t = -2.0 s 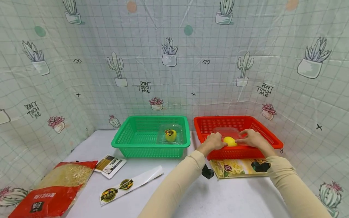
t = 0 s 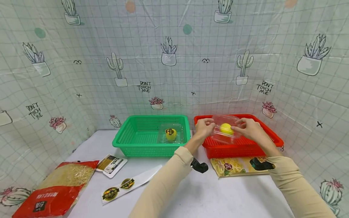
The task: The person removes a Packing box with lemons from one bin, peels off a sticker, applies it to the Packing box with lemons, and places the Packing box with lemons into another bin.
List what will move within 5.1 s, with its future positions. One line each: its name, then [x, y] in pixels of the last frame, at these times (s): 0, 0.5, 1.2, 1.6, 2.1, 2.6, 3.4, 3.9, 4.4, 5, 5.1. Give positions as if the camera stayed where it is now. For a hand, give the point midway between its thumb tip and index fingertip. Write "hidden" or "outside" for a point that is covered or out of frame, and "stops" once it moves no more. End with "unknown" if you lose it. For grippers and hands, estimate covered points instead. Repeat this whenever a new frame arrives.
clear plastic box with a lemon: [225, 129] [218, 128] [208, 135] [205, 141] [200, 151] [193, 160] [188, 170] [187, 174] stops
left hand: [215, 122] [208, 120] [192, 124] [187, 130] [182, 136] [177, 144] [174, 153] [174, 155] [174, 155] [160, 157] [155, 159]
right hand: [233, 126] [229, 123] [225, 123] [217, 130] [211, 137] [206, 148] [203, 159] [202, 163] [202, 164] unknown

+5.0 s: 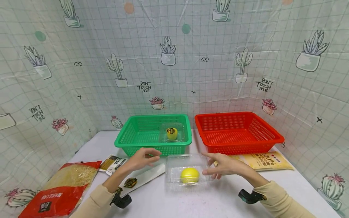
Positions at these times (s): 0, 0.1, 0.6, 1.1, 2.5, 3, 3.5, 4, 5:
black and yellow oval sticker: [130, 182] [130, 182] [130, 182] [131, 183] [145, 173] [173, 160] [188, 153] [190, 154] [190, 158]
left hand: [162, 156] [156, 158] [138, 176] [136, 181] [150, 166] [173, 158] [185, 152] [186, 153] [187, 158]

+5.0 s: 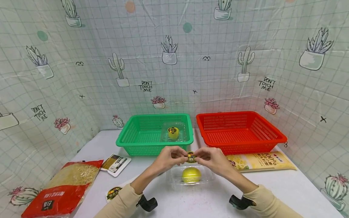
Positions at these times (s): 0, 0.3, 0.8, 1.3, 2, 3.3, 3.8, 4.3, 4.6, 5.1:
black and yellow oval sticker: [191, 157] [189, 157] [189, 160] [188, 162] stops

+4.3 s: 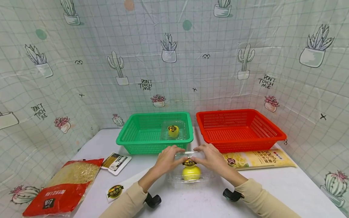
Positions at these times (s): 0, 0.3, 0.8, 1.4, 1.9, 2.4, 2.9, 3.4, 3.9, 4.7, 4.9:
clear plastic box with a lemon: [190, 170] [190, 170] [190, 170] [190, 170] [190, 170] [190, 170] [188, 169] [188, 170] [187, 169] [186, 166] [186, 163]
black and yellow oval sticker: [189, 162] [189, 162] [189, 163] [189, 162] [189, 163] [189, 162] [187, 162] [187, 162] [186, 162] [185, 159] [184, 155]
left hand: [187, 154] [188, 153] [188, 155] [188, 158] [189, 156] [187, 153] [181, 151] [174, 151] [173, 153] [172, 153] [172, 150]
right hand: [193, 154] [192, 154] [193, 155] [193, 157] [193, 156] [194, 154] [200, 160] [201, 173] [202, 171] [203, 166] [202, 162]

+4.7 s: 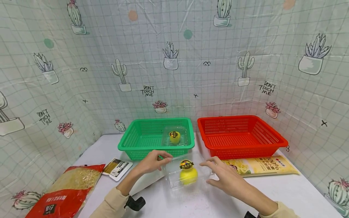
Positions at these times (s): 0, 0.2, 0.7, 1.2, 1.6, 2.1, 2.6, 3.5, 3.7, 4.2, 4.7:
clear plastic box with a lemon: [188, 172] [187, 168] [183, 156] [173, 141] [161, 136] [152, 132] [146, 132] [148, 138] stops
black and yellow oval sticker: [187, 165] [186, 160] [182, 147] [172, 133] [160, 127] [151, 122] [145, 123] [148, 132] [149, 133] [148, 134] [148, 136]
left hand: [173, 158] [173, 156] [168, 144] [159, 132] [148, 127] [141, 126] [137, 126] [141, 135] [142, 137] [142, 139] [143, 140]
right hand: [204, 172] [203, 167] [198, 152] [189, 136] [178, 127] [167, 125] [156, 124] [156, 138] stops

